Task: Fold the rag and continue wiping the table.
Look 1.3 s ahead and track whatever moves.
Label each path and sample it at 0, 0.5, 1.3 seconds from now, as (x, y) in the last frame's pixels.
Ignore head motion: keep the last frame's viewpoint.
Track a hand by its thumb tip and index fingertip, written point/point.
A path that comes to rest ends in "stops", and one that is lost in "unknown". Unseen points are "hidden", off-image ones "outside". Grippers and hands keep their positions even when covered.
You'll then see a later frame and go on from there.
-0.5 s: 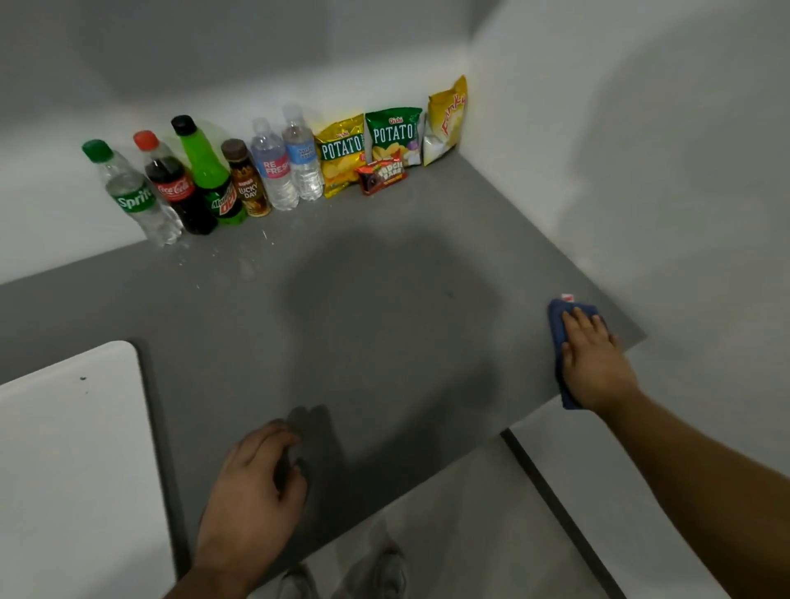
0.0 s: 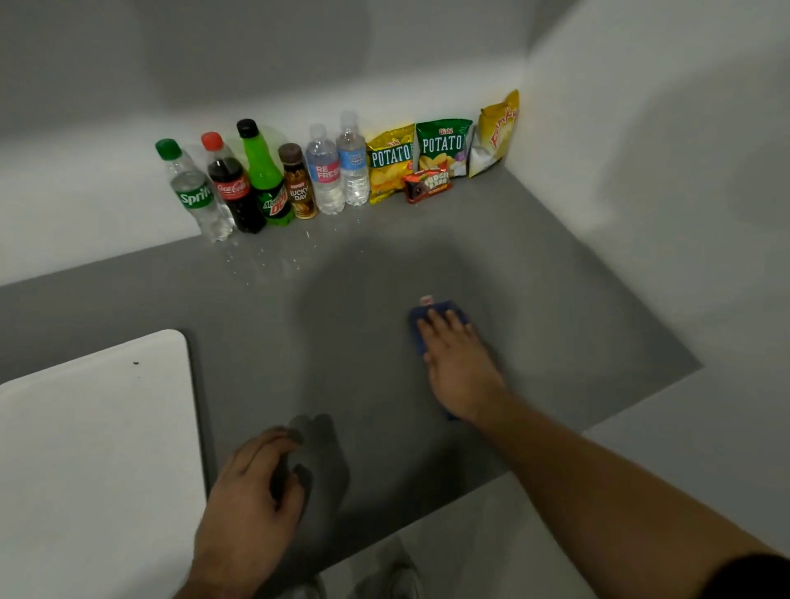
blue rag: (447, 350) (268, 509) (266, 571)
left hand: (298, 491)/(300, 451) (193, 525)/(205, 476) (233, 524)/(238, 519)
right hand: (430, 352)/(426, 317) (252, 593)/(241, 529) (322, 572)/(316, 579)

